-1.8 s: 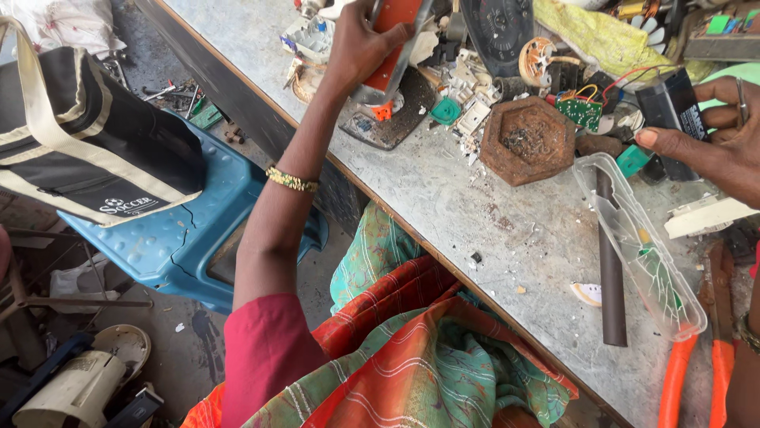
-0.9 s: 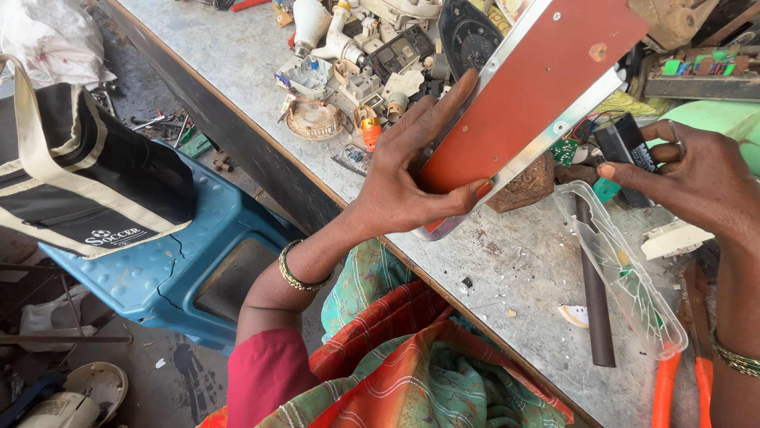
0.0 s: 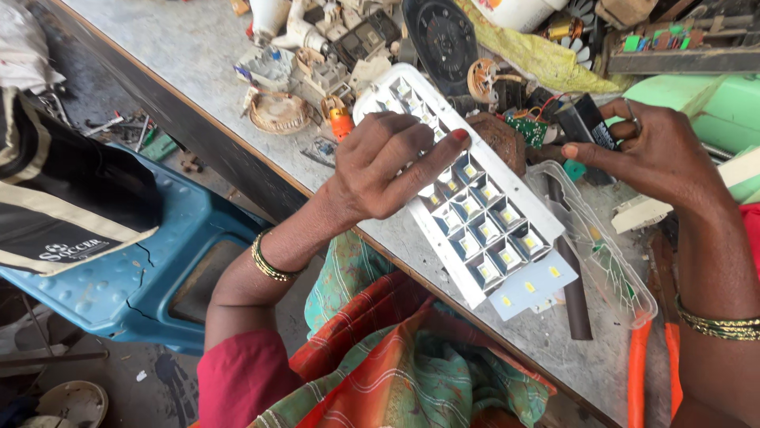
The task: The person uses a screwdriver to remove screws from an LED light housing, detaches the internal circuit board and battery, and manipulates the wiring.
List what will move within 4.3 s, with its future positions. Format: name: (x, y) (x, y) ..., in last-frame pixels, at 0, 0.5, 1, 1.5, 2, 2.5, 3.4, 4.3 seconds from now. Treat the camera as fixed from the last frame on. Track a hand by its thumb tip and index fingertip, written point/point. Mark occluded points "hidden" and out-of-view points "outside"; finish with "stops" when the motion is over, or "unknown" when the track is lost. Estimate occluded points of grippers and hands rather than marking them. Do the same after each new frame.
LED light panel with red back: (461, 190) (458, 162) (453, 153) (446, 143) (394, 65) stops
black rectangular battery: (587, 133) (583, 134) (575, 133) (570, 132) (576, 141) (609, 130) (597, 165) (601, 159)
small circuit board with wires: (527, 131) (527, 131) (527, 131) (527, 131) (527, 131) (527, 131) hidden (515, 186)
green-handled screwdriver: (632, 117) (629, 123) (620, 122) (613, 121) (632, 171) (655, 157) (660, 175) (634, 230)
left hand: (447, 149)/(462, 134) (436, 131)/(466, 118) (441, 124)/(473, 111) (434, 119)/(467, 97) (372, 69)/(384, 43) (461, 125)/(493, 57) (577, 122)/(609, 101) (574, 173)/(601, 156)
right hand: (568, 157)/(585, 128) (566, 160)/(584, 127) (559, 160)/(579, 124) (553, 158)/(575, 123) (564, 152)/(569, 129) (604, 129)/(587, 120) (602, 180)/(588, 150) (596, 188)/(610, 142)

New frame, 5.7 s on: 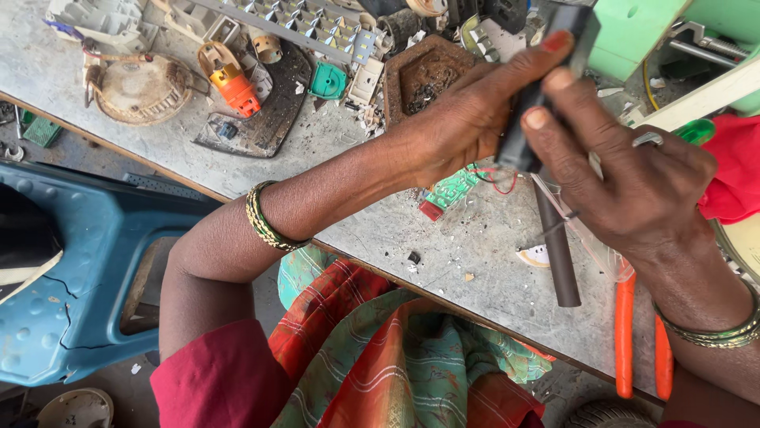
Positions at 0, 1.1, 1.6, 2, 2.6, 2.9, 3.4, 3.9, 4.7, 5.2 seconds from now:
black rectangular battery: (546, 89) (577, 96) (521, 59) (469, 32) (470, 24) (468, 23) (468, 21) (478, 22) (503, 35) (473, 49)
small circuit board with wires: (450, 190) (495, 194) (484, 202) (456, 198) (445, 193) (445, 192) (443, 191) (445, 191) (507, 191) (508, 185)
green-handled screwdriver: (606, 196) (572, 77) (583, 78) (612, 71) (618, 81) (597, 107) (571, 129) (584, 150) (613, 109) (600, 123)
left hand: (546, 47)/(569, 106) (595, 137)/(601, 102) (532, 5)/(566, 35) outside/(513, 8) outside/(522, 1) outside/(523, 2) outside outside (491, 9)/(521, 2) outside/(504, 31)
right hand: (548, 139)/(534, 117) (556, 98)/(561, 77) (581, 81)/(576, 68) (596, 107)/(599, 43) (614, 111)/(602, 58) (599, 140)/(587, 91) (575, 163)/(563, 123) (569, 176)/(565, 154) (542, 121)/(528, 127) (520, 135)/(518, 143)

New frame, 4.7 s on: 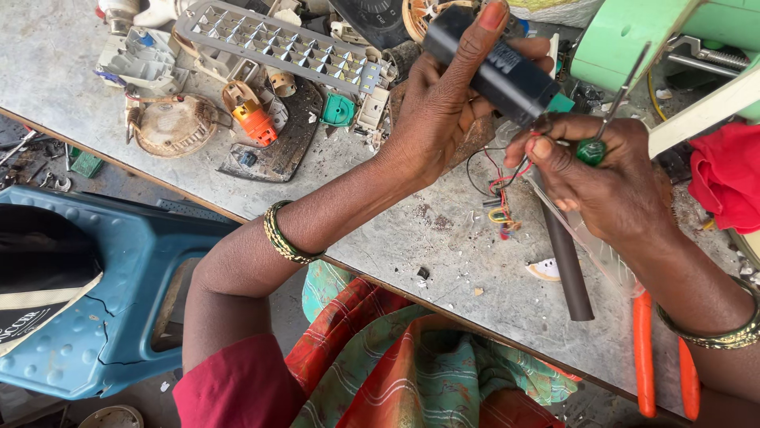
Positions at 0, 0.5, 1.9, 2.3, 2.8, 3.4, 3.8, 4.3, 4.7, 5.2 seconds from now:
black rectangular battery: (490, 67) (459, 83) (437, 80) (438, 86) (435, 89) (430, 92) (435, 83) (500, 147) (517, 161) (515, 167)
small circuit board with wires: (503, 212) (502, 206) (488, 182) (474, 195) (475, 187) (477, 198) (488, 208) (539, 197) (562, 213) (551, 228)
green-handled screwdriver: (603, 128) (591, 143) (565, 143) (514, 173) (535, 197) (522, 192) (564, 172) (635, 170) (665, 215) (673, 228)
left hand: (474, 46)/(508, 34) (475, 26)/(490, 63) (439, 16)/(444, 49) (440, 29)/(445, 58) unknown
right hand: (535, 143)/(523, 149) (514, 157)/(514, 164) (507, 155)/(497, 148) (478, 196)/(482, 149) (491, 179)/(489, 166) (487, 205)/(485, 173) (515, 211)/(508, 184) (569, 190)/(574, 154) (600, 229)/(585, 182) (619, 233)/(594, 197)

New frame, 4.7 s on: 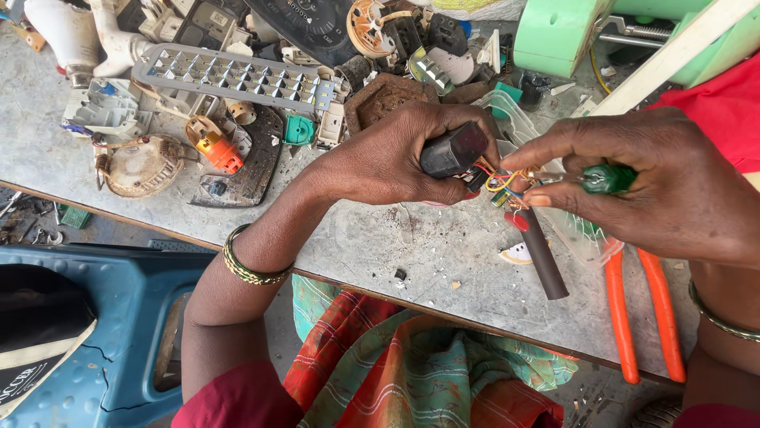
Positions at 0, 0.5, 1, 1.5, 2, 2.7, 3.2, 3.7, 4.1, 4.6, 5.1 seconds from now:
black rectangular battery: (454, 150) (453, 155) (445, 166) (441, 167) (448, 159) (442, 159) (432, 127) (423, 130) (408, 133) (402, 130) (409, 130)
small circuit board with wires: (501, 193) (496, 208) (482, 225) (483, 230) (492, 220) (486, 220) (499, 176) (500, 133) (510, 133) stops
green-handled screwdriver: (590, 180) (605, 190) (611, 202) (608, 185) (605, 172) (629, 160) (637, 162) (586, 119) (602, 113) (617, 116) (616, 115)
left hand: (466, 204)/(487, 164) (471, 206)/(489, 166) (468, 224)/(502, 185) (466, 223)/(498, 191) (470, 213)/(501, 179) (468, 212)/(496, 173) (474, 174)/(489, 142) (474, 152)/(490, 113) (460, 132)/(477, 108) (450, 111)/(472, 93) (456, 136)/(478, 104)
right hand: (537, 202)/(514, 160) (560, 204)/(529, 173) (573, 217)/(535, 185) (560, 221)/(519, 193) (550, 209)/(528, 183) (566, 196)/(547, 182) (556, 157)/(557, 139) (525, 150)/(528, 135) (542, 133)/(553, 96) (551, 136)/(559, 108) (555, 128)/(564, 98)

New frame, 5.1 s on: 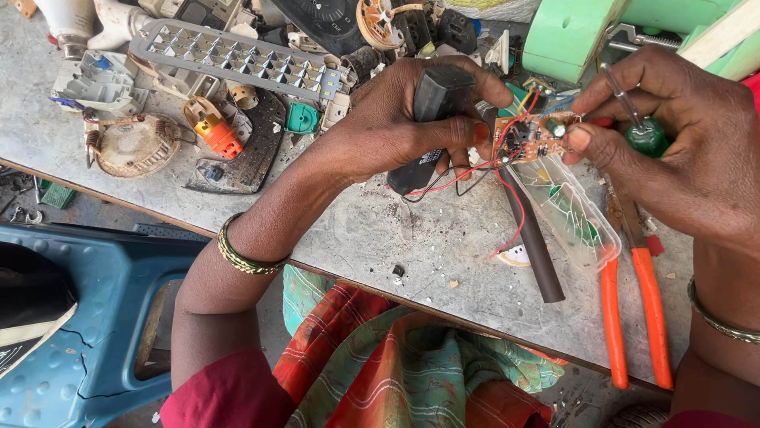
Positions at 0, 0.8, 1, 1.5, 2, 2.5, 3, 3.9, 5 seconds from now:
black rectangular battery: (430, 125) (429, 124) (431, 123) (456, 119) (461, 129) (476, 163) (477, 161) (469, 153) (417, 131)
small circuit board with wires: (531, 138) (528, 137) (528, 140) (536, 150) (538, 150) (541, 141) (530, 144) (533, 140) (510, 139)
green-handled screwdriver: (638, 124) (629, 114) (627, 116) (633, 130) (626, 135) (619, 129) (610, 140) (603, 139) (607, 145)
left hand: (478, 134)/(501, 104) (487, 146)/(504, 111) (491, 141)/(504, 112) (507, 168)/(508, 119) (508, 151)/(518, 111) (490, 171)/(514, 125) (470, 165)/(488, 121) (503, 153)/(494, 106) (479, 101)/(475, 117)
right hand: (576, 132)/(586, 104) (567, 141)/(567, 109) (565, 144)/(564, 112) (565, 145)/(561, 126) (561, 146)/(560, 123) (562, 144)/(565, 117) (553, 149)/(559, 120) (552, 146)/(561, 124) (535, 154)/(540, 116)

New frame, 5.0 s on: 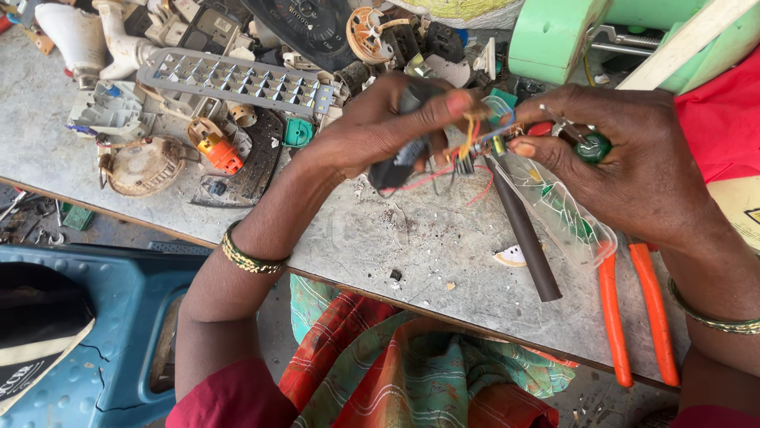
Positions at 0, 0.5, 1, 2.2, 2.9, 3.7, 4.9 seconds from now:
black rectangular battery: (404, 137) (413, 150) (418, 156) (430, 135) (436, 122) (453, 117) (444, 106)
small circuit board with wires: (493, 140) (487, 124) (490, 130) (494, 116) (498, 103) (498, 102) (485, 89)
green-handled screwdriver: (585, 141) (597, 147) (587, 142) (529, 184) (545, 171) (535, 181) (540, 162)
left hand: (459, 105)/(460, 120) (479, 128)/(485, 131) (478, 133)/(482, 141) (488, 108)/(493, 127) (496, 110)/(507, 108) (498, 123)/(504, 101) (491, 118)/(489, 76)
right hand: (517, 153)/(520, 117) (534, 116)/(544, 95) (533, 122)/(545, 109) (495, 153)/(513, 131) (506, 146)/(526, 143) (498, 149)/(514, 133) (496, 136)/(510, 144)

